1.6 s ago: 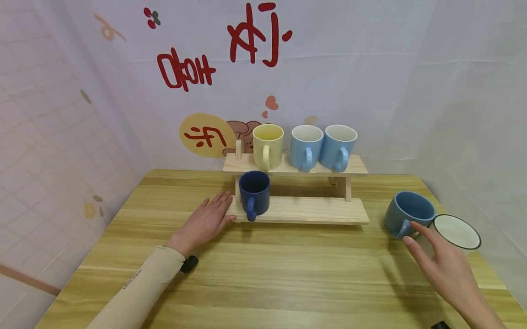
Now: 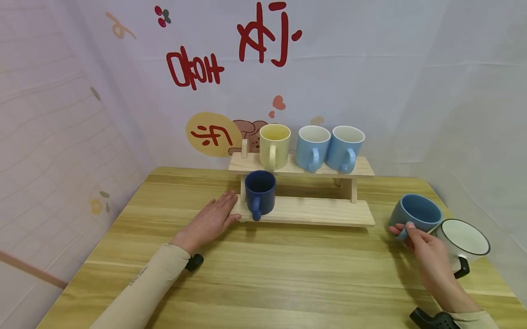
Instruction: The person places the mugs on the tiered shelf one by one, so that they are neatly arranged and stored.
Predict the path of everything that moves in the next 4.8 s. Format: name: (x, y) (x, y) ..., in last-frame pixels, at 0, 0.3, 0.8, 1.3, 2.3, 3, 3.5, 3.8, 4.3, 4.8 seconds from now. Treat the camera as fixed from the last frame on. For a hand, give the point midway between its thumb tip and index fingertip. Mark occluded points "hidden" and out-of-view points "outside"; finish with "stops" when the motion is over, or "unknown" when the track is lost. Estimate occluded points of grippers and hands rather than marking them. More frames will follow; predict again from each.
wide gray-blue mug: (416, 217) (416, 216) (417, 204) (399, 198) (347, 193) (314, 195) (300, 195) (297, 193) stops
right hand: (403, 226) (405, 226) (412, 220) (399, 220) (351, 221) (317, 217) (300, 216) (296, 214) stops

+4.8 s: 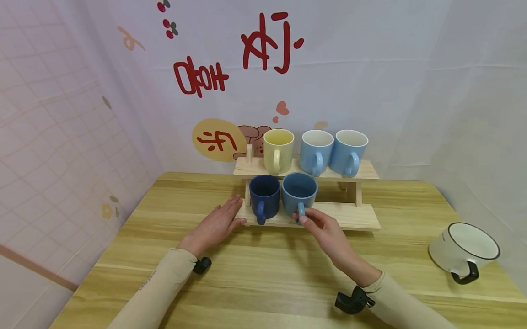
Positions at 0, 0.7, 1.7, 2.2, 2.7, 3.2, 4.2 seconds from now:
white mug with black rim and handle: (464, 249) (464, 249) (464, 249) (464, 249) (464, 249) (457, 241) (447, 231)
right hand: (299, 215) (353, 226) (451, 243) (496, 253) unknown

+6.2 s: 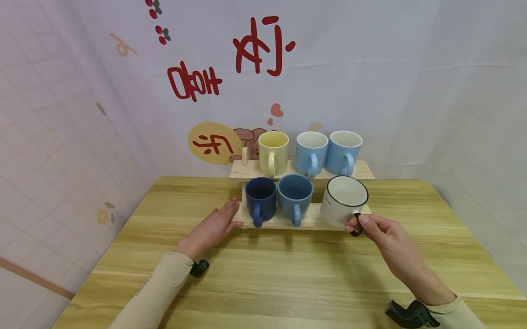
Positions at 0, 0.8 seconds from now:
right hand: (356, 225) (336, 219)

